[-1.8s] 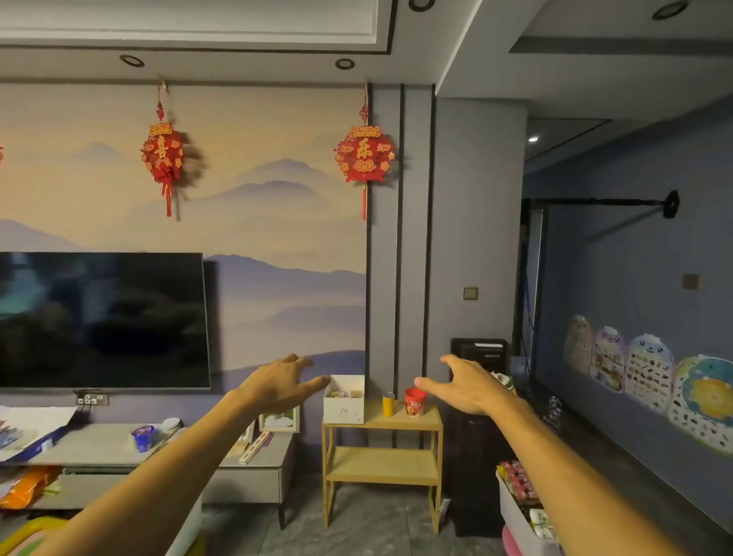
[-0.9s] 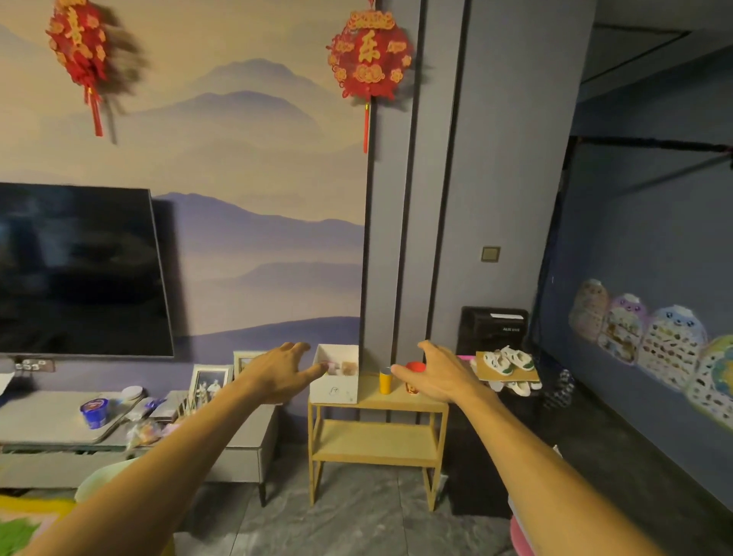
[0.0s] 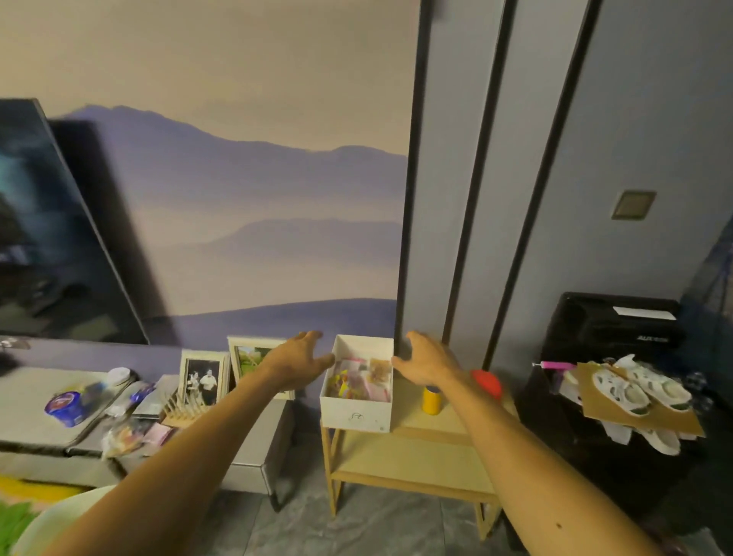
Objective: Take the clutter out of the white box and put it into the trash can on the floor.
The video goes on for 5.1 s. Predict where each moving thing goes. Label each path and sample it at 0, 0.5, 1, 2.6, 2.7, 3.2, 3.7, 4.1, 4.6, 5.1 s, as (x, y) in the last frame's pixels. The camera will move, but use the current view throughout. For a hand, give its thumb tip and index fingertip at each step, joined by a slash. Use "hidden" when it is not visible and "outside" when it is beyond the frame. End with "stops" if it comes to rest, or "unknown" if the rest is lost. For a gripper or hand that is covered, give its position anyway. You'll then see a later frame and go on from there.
clear packet with pink edge: (350, 366) (350, 366) (354, 369) (243, 327) (204, 339) (30, 441) (33, 519) outside outside outside
clear bag of brown snacks: (379, 371) (379, 371) (378, 366) (279, 306) (240, 314) (76, 394) (63, 467) (80, 523) (58, 516) hidden
left hand: (338, 354)/(321, 331) (350, 336)/(341, 329) (361, 368)/(345, 362) (253, 320)/(241, 314) (222, 331)/(208, 333) (44, 426)/(13, 432) (49, 487)/(13, 513) (70, 537)/outside (19, 489)/outside outside
right hand: (390, 357)/(406, 339) (368, 336)/(382, 338) (363, 377)/(375, 368) (268, 321)/(280, 310) (232, 332)/(245, 315) (72, 421)/(92, 391) (60, 485)/(76, 466) (76, 542)/(90, 518) (36, 493)/(64, 475) outside

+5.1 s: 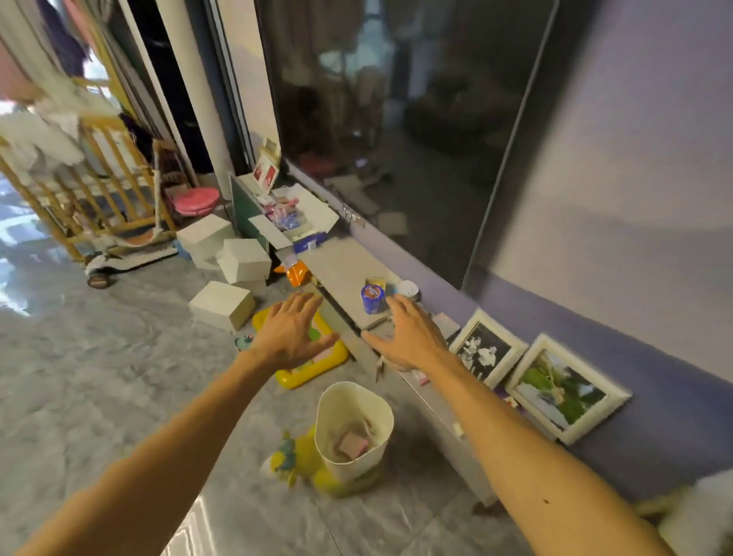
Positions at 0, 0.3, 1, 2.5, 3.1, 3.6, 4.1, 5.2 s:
bunch of yellow snack wrappers: hidden hidden outside outside outside (526, 355) (361, 339) (342, 412)
flat pink pack: hidden hidden outside outside outside (597, 379) (400, 343) (357, 402)
left hand: (341, 330)/(323, 293) (441, 334)/(408, 281) outside outside outside (510, 366)/(490, 360) (362, 353)/(352, 357) (348, 399)/(331, 401)
right hand: (362, 330)/(391, 291) (475, 341)/(513, 295) outside outside outside (560, 377)/(557, 373) (395, 356)/(399, 356) (354, 407)/(362, 400)

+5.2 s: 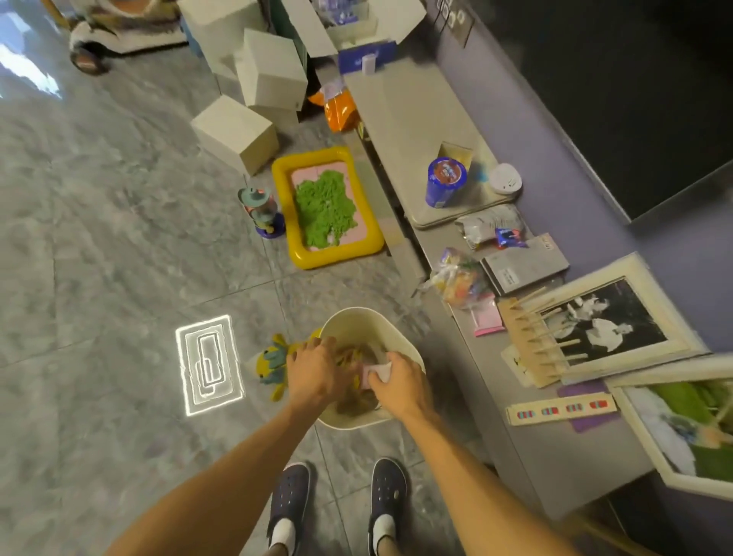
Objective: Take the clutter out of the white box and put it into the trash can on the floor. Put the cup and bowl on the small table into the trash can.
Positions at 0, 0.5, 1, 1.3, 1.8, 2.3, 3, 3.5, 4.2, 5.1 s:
flat pink pack: (376, 374) (389, 484) hidden hidden hidden hidden hidden hidden hidden hidden
left hand: (364, 356)/(338, 343) (343, 108)/(232, 36) unknown
right hand: (369, 368)/(385, 354) (477, 139)/(603, 95) unknown

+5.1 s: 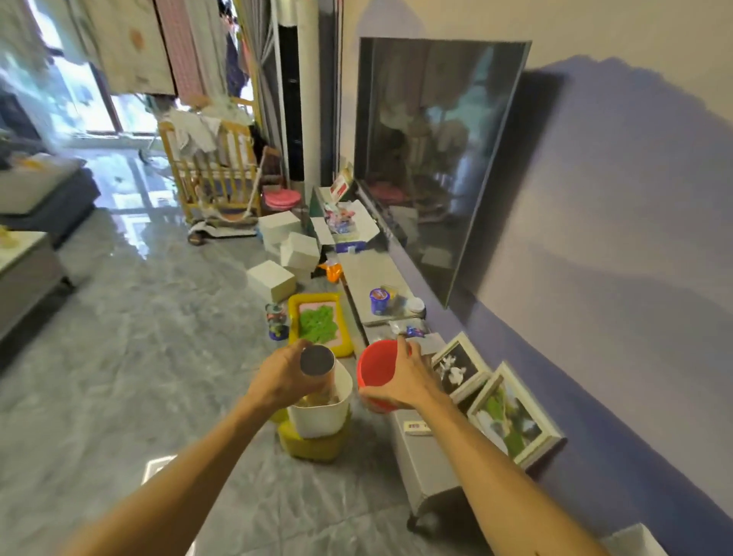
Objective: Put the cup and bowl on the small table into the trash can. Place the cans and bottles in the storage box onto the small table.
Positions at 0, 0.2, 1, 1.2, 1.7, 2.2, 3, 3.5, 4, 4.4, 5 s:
yellow cup: (317, 365) (300, 338) (297, 351) (298, 369) (297, 375) (295, 344) hidden hidden hidden hidden hidden
red bowl: (379, 369) (349, 342) (320, 358) (319, 375) (318, 380) (323, 386) (323, 386) hidden hidden hidden hidden
left hand: (335, 381)/(317, 351) (315, 352)/(300, 331) (305, 361)/(296, 348) (304, 377)/(296, 367) (301, 379)/(296, 365) (297, 293)/(286, 283) (371, 239)/(367, 221) outside unknown
right hand: (357, 393)/(400, 335) (332, 358)/(368, 312) (306, 364)/(333, 344) (306, 380)/(332, 359) (306, 383)/(328, 360) (313, 297)/(340, 283) (398, 258)/(458, 261) outside unknown

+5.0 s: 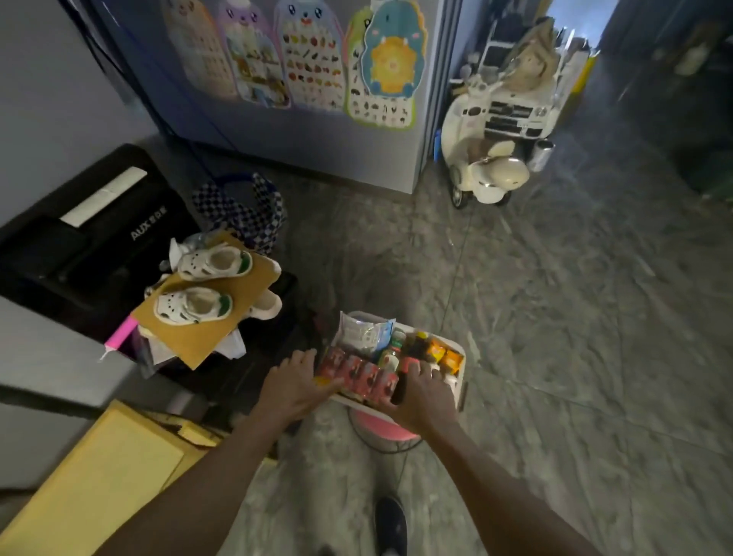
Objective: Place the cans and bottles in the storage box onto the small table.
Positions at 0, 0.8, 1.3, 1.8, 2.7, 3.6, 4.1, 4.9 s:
four-pack of red cans: (359, 377) (361, 379) (365, 362) (252, 390) outside outside outside outside
left hand: (350, 373)/(314, 348) (332, 384)/(342, 350) (334, 390)/(337, 340) (190, 421)/(192, 389) outside outside outside outside
right hand: (373, 394)/(408, 364) (374, 408)/(392, 375) (394, 382)/(407, 331) (306, 351)/(300, 340) outside/(26, 543) outside/(85, 549) outside/(2, 510) (9, 464)/(116, 349)

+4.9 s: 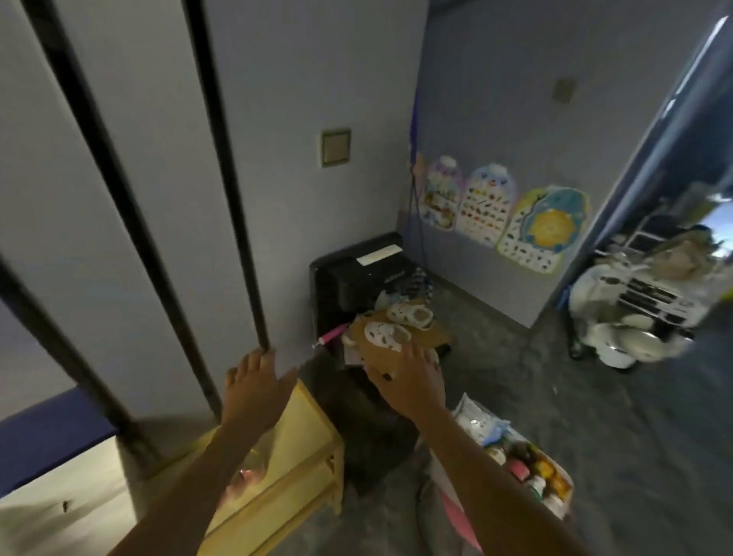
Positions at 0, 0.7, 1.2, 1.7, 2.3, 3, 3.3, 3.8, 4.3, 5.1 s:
yellow drink bottle with white cap: (496, 456) (496, 456) (496, 456) (490, 462) (491, 453) (495, 387) (424, 383) (250, 425) (179, 449) (162, 463)
cola bottle with yellow cap: (518, 468) (518, 468) (518, 468) (510, 472) (517, 459) (551, 383) (469, 350) (270, 368) (206, 408) (190, 436)
left hand: (296, 364)/(276, 349) (561, 431)/(531, 424) (516, 454)/(496, 438) (495, 469)/(484, 451) (498, 466)/(492, 445) (511, 402)/(490, 370) (438, 396)/(408, 358) (270, 436)/(234, 406) (202, 447)/(171, 436) (174, 461)/(154, 458)
right hand: (365, 360)/(404, 332) (610, 463)/(640, 477) (530, 454)/(549, 472) (496, 453)/(527, 470) (501, 455)/(521, 451) (533, 389)/(549, 368) (457, 367)/(464, 332) (260, 387)/(257, 348) (200, 424)/(192, 393) (187, 455)/(182, 419)

